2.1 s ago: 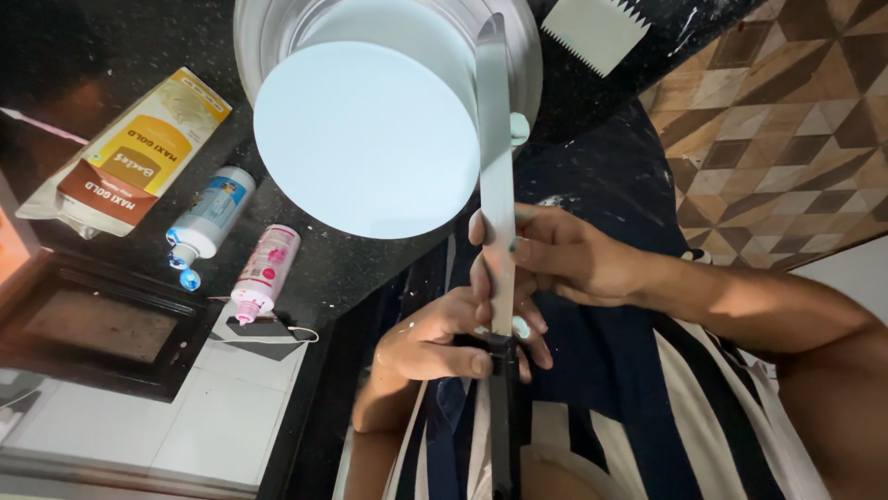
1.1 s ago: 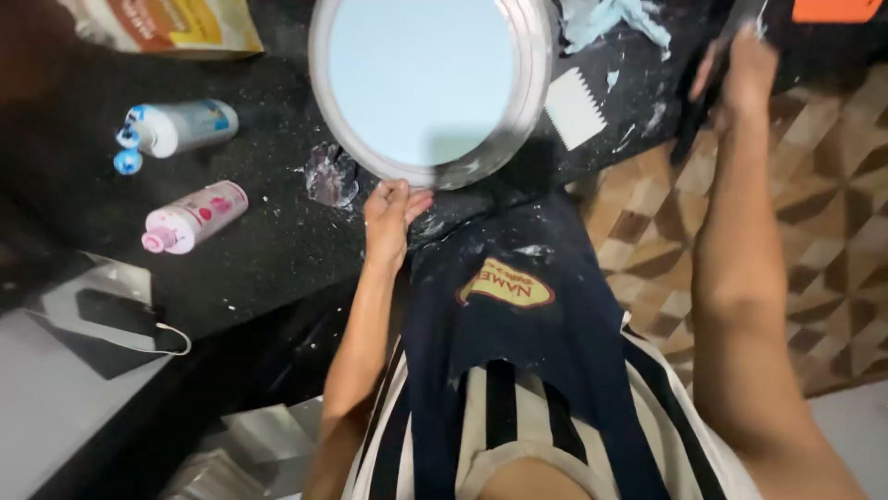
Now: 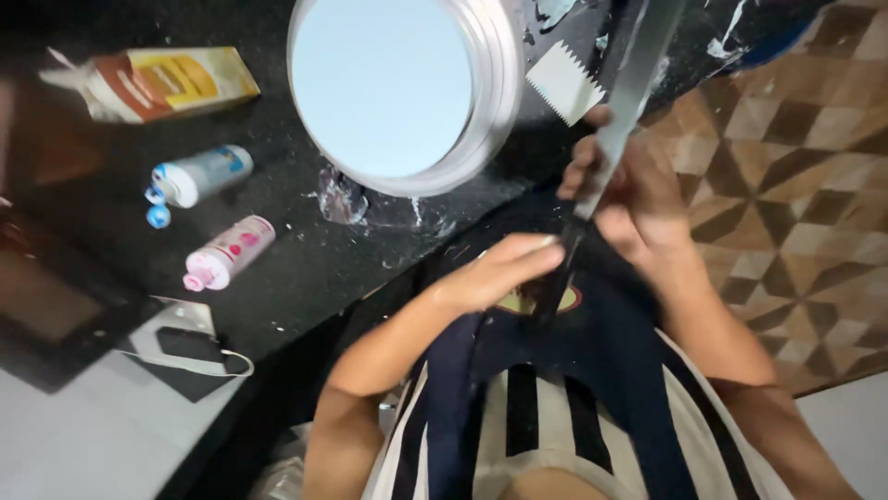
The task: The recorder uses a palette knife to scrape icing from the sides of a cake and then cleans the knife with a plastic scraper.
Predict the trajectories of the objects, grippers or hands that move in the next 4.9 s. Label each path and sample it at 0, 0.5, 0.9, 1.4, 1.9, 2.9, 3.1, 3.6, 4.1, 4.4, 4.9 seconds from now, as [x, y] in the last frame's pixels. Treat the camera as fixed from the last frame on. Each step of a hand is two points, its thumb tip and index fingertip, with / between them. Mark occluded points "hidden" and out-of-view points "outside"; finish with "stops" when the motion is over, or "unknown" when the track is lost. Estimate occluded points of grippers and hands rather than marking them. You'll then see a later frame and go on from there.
palette knife with black handle: [605, 160] [577, 245] [569, 228] [570, 214] [564, 208] [562, 211] [560, 214] [560, 217] [556, 221] [553, 225] [579, 191]
left hand: [558, 258]/[563, 276] [561, 336]/[556, 338] [550, 318]/[559, 315] [556, 293]/[567, 299] [548, 291]/[556, 297] [551, 280]/[557, 296] [547, 284]/[554, 294] [547, 282]/[558, 295] [547, 280]/[557, 298] [545, 285]/[551, 302] [520, 260]/[524, 277]
right hand: [638, 139]/[598, 117] [608, 208]/[552, 211] [598, 186]/[551, 195] [596, 172]/[548, 189] [595, 165]/[549, 183] [587, 168]/[542, 187] [588, 169]/[540, 189] [586, 171]/[536, 194] [579, 178]/[532, 198] [575, 183]/[532, 201] [605, 149]/[553, 162]

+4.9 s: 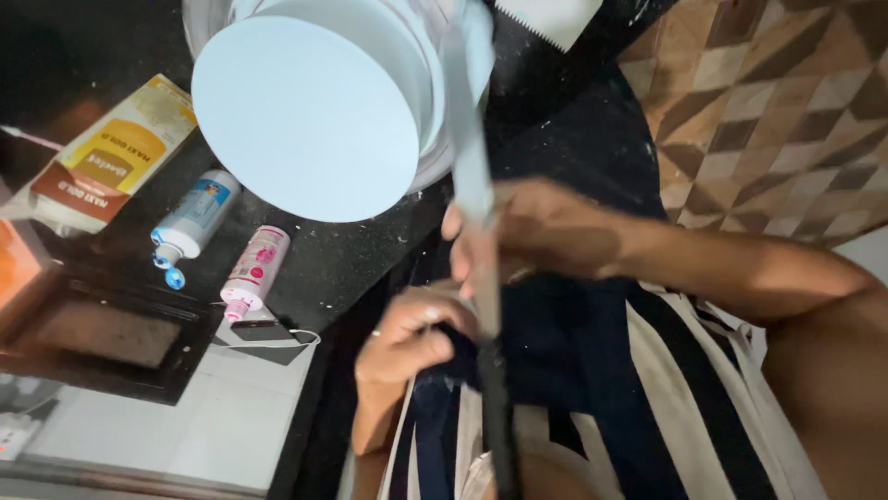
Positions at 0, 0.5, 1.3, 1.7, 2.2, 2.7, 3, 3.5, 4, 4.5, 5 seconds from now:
palette knife with black handle: [483, 257] outside outside [547, 48] [516, 87] outside outside [346, 152] [353, 230] [531, 125] [515, 65]
silver turntable with pale blue cake: [325, 81] [306, 48] [320, 101] [330, 138] [330, 138] [317, 157] [227, 123] [227, 123] [227, 123] [197, 36] [266, 53]
crumpled icing-stained grey cloth: hidden hidden [287, 220] [287, 220] [287, 220] [287, 220] [272, 212] [263, 250] [249, 249] [246, 225] [246, 225]
left hand: [440, 338]/[461, 332] [271, 155]/[284, 133] unknown
right hand: [496, 212]/[456, 219] outside outside [563, 76]/[545, 9] [538, 112]/[511, 57] outside outside [413, 166]/[398, 130] [372, 235]/[350, 220] [560, 192]/[531, 183] [545, 69]/[492, 31]

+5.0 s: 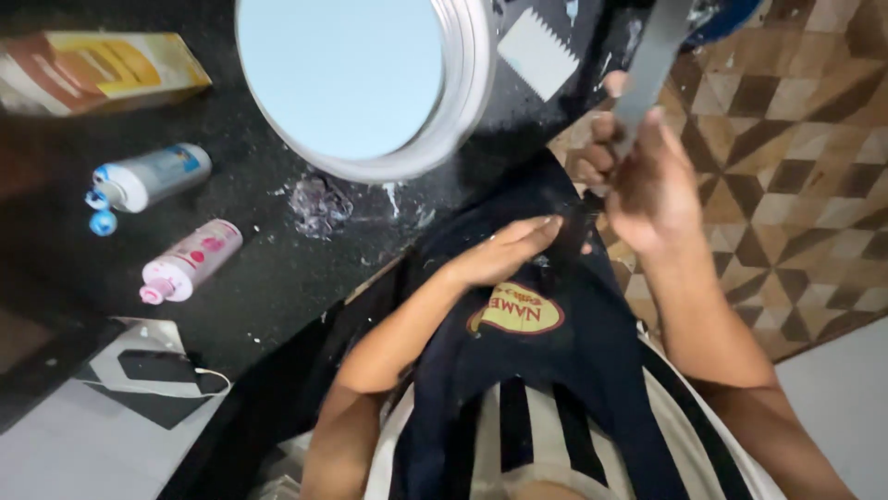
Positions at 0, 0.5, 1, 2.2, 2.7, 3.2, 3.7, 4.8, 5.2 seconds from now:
palette knife with black handle: [633, 111] [585, 229] [583, 189] [563, 186] [557, 189] [555, 191] [552, 192] [552, 197] [548, 200]
left hand: [551, 222]/[574, 236] [581, 341]/[596, 344] [582, 281]/[606, 280] [556, 273]/[584, 267] [549, 275]/[576, 272] [546, 277]/[576, 270] [544, 276]/[574, 270] [552, 265]/[568, 288] [546, 267]/[563, 291]
right hand: [661, 112]/[616, 91] [611, 175]/[546, 182] [605, 156]/[544, 168] [587, 144]/[533, 161] [581, 148]/[530, 166] [581, 149]/[529, 167] [578, 148]/[530, 166] [570, 152]/[526, 175] [562, 155]/[527, 177]

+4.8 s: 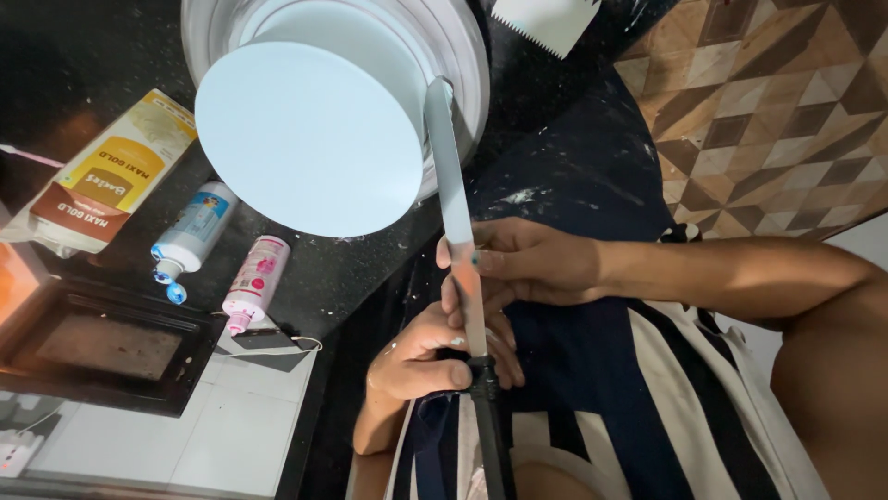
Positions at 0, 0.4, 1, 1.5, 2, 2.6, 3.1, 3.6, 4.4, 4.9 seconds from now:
palette knife with black handle: [470, 294] [468, 297] [468, 301] [525, 224] outside [580, 18] [567, 39] outside [545, 101] [353, 192]
silver turntable with pale blue cake: [325, 94] [325, 94] [325, 94] [325, 94] [322, 55] [383, 80] [379, 85] [375, 91] [337, 33] [337, 33]
crumpled icing-stained grey cloth: hidden hidden hidden [320, 227] [320, 227] [320, 227] [320, 227] [320, 227] [330, 159] [349, 193]
left hand: [466, 375]/[497, 373] [462, 377]/[493, 375] [463, 382]/[496, 375] [307, 319]/[343, 287] [356, 142]/[363, 113] [517, 141]/[515, 120] [513, 150]/[508, 125] [352, 108]/[344, 88] [345, 154]/[333, 153] [346, 175]/[339, 188]
right hand: [476, 254]/[447, 268] [471, 256]/[449, 270] [472, 259]/[447, 272] [533, 158]/[485, 156] outside [586, 33]/outside [573, 56]/[552, 3] outside [581, 115]/[550, 91] [383, 202]/[353, 185]

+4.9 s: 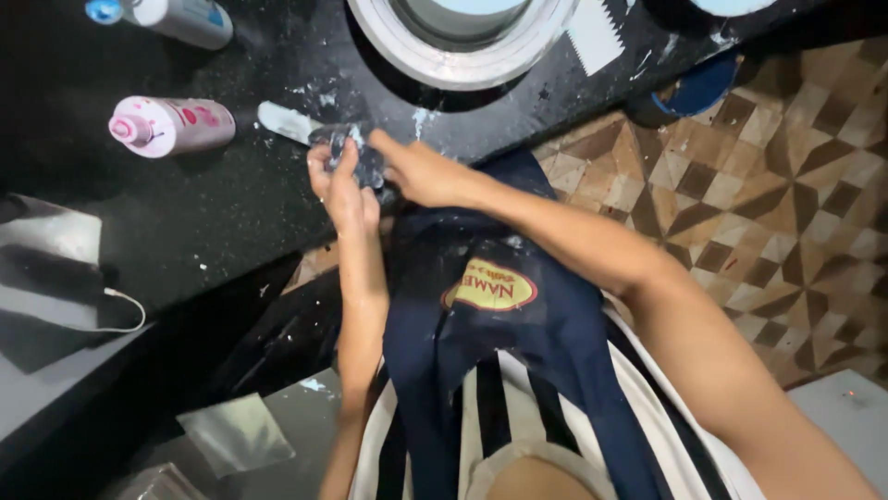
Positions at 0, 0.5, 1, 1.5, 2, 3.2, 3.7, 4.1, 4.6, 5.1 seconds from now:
palette knife with black handle: [368, 150] [589, 210] [728, 98] [627, 124] [620, 152] [606, 134] [597, 141] [590, 146] [594, 140] [594, 139]
silver turntable with pale blue cake: [462, 19] [462, 19] outside outside stops
crumpled icing-stained grey cloth: [350, 153] [313, 66] [332, 99] [332, 99] [332, 99] hidden hidden hidden hidden hidden
left hand: [346, 142]/[330, 148] [336, 42]/[331, 35] [428, 81]/[436, 69] [551, 239]/[553, 244] [596, 248]/[575, 245] [584, 225]/[552, 226] [569, 234]/[543, 236] [564, 238]/[539, 238] [575, 224]/[541, 234] [569, 228]/[541, 232]
right hand: [386, 176]/[373, 144] [591, 234]/[580, 212] [734, 123]/[700, 85] [676, 87]/[619, 74] [657, 126]/[583, 125] [653, 99]/[587, 98] [645, 105]/[579, 101] [632, 113]/[570, 110] [636, 108]/[572, 110] [640, 103]/[573, 108]

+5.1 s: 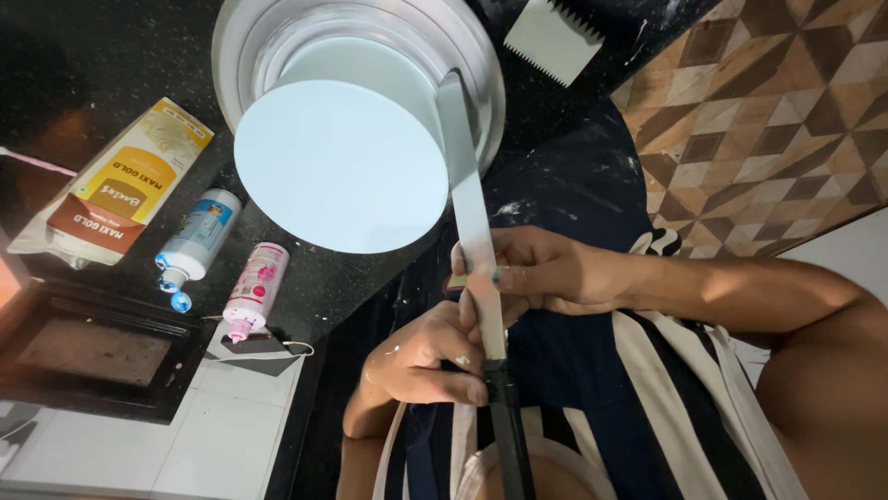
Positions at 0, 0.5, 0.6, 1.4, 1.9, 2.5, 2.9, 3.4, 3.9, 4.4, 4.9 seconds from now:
palette knife with black handle: [484, 292] [484, 292] [484, 293] [483, 295] [482, 296] [482, 298] [481, 300] [480, 302] [478, 309] outside outside
left hand: [480, 402]/[473, 388] [479, 401]/[472, 385] [479, 400]/[471, 383] [479, 400]/[474, 385] [476, 399]/[473, 387] [478, 408]/[477, 390] [477, 408]/[474, 392] [476, 409]/[475, 393] [473, 414]/[472, 397] [156, 130]/[137, 110] [492, 187]/[501, 168]
right hand: [494, 275]/[456, 274] [495, 273]/[456, 274] [495, 273]/[455, 274] [492, 273]/[455, 275] [493, 275]/[457, 278] [489, 279]/[457, 281] [487, 282]/[456, 283] [487, 282]/[456, 285] [483, 292]/[452, 291] outside [647, 31]/[636, 55]

